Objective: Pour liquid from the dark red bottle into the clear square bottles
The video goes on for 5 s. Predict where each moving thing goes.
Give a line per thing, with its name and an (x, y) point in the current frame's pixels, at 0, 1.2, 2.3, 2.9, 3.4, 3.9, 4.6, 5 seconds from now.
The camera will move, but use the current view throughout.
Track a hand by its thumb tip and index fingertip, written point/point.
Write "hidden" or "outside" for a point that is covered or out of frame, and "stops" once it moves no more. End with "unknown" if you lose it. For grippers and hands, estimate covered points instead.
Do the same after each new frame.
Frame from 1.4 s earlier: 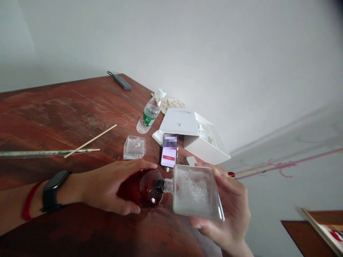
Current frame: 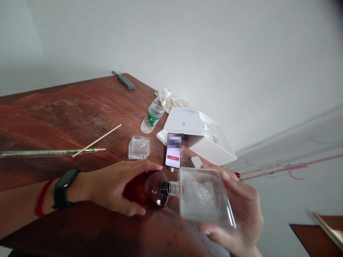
clear square bottle: (203, 195) (192, 190) (187, 192) (184, 194) (181, 192) (180, 190) (192, 181) (177, 176)
dark red round bottle: (148, 190) (144, 187) (142, 187) (142, 186) (142, 186) (143, 186) (145, 182) (140, 179)
left hand: (143, 220)/(162, 172) (139, 213)/(160, 172) (137, 207)/(160, 170) (137, 208)/(160, 171) (137, 209)/(160, 170) (137, 209)/(160, 169) (137, 210)/(157, 164) (136, 200)/(150, 158)
right hand: (197, 224)/(226, 176) (185, 225)/(212, 168) (180, 226)/(202, 167) (179, 232)/(199, 167) (177, 229)/(191, 161) (179, 227)/(192, 161) (188, 204)/(199, 156) (167, 193)/(175, 162)

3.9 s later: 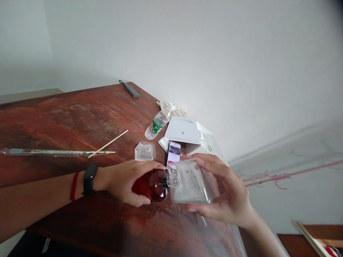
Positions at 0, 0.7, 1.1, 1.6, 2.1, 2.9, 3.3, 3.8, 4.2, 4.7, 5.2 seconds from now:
clear square bottle: (190, 182) (193, 179) (178, 177) (168, 174) (164, 174) stops
dark red round bottle: (152, 185) (151, 182) (144, 178) (146, 178) (146, 178) (146, 176) (146, 177) (148, 176) (149, 179) (149, 180) (145, 182)
left hand: (146, 204)/(166, 171) (147, 205)/(164, 166) (146, 197)/(157, 161) (146, 195)/(159, 162) (147, 194)/(158, 160) (146, 193)/(157, 159) (147, 194)/(157, 159) (152, 197)/(160, 158) (154, 198)/(162, 161) (149, 195)/(161, 161) (142, 197)/(156, 165)
right hand: (185, 213)/(198, 162) (191, 199)/(199, 161) (171, 193)/(177, 166) (161, 186)/(167, 167) (158, 186)/(168, 161) (158, 186)/(166, 161) (157, 186)/(165, 161) (157, 185)/(166, 162) (159, 184)/(166, 162) stops

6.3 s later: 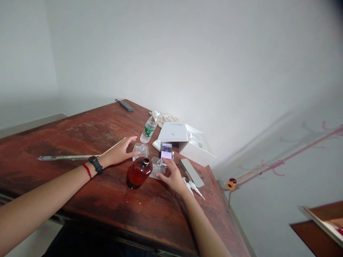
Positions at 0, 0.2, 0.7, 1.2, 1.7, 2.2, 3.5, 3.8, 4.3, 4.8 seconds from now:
clear square bottle: (141, 151) (141, 151) (141, 151) (141, 151) (141, 151) (141, 151) (141, 151) (140, 148) (142, 144) (160, 137)
left hand: (140, 152)/(139, 139) (140, 157)/(140, 140) (140, 158)/(139, 139) (137, 157)/(138, 141) (136, 158)/(138, 141) (136, 157)/(138, 141) (137, 157)/(139, 143) (139, 154)/(138, 142) (143, 148)/(139, 135) (164, 141)/(160, 129)
right hand: (157, 175)/(160, 159) (157, 175)/(160, 159) (156, 175)/(160, 158) (157, 175)/(163, 155) (164, 165)/(163, 162) (163, 166)/(163, 161) (159, 170)/(164, 162) (160, 171)/(168, 175) (162, 170)/(170, 179) (161, 171)/(172, 153)

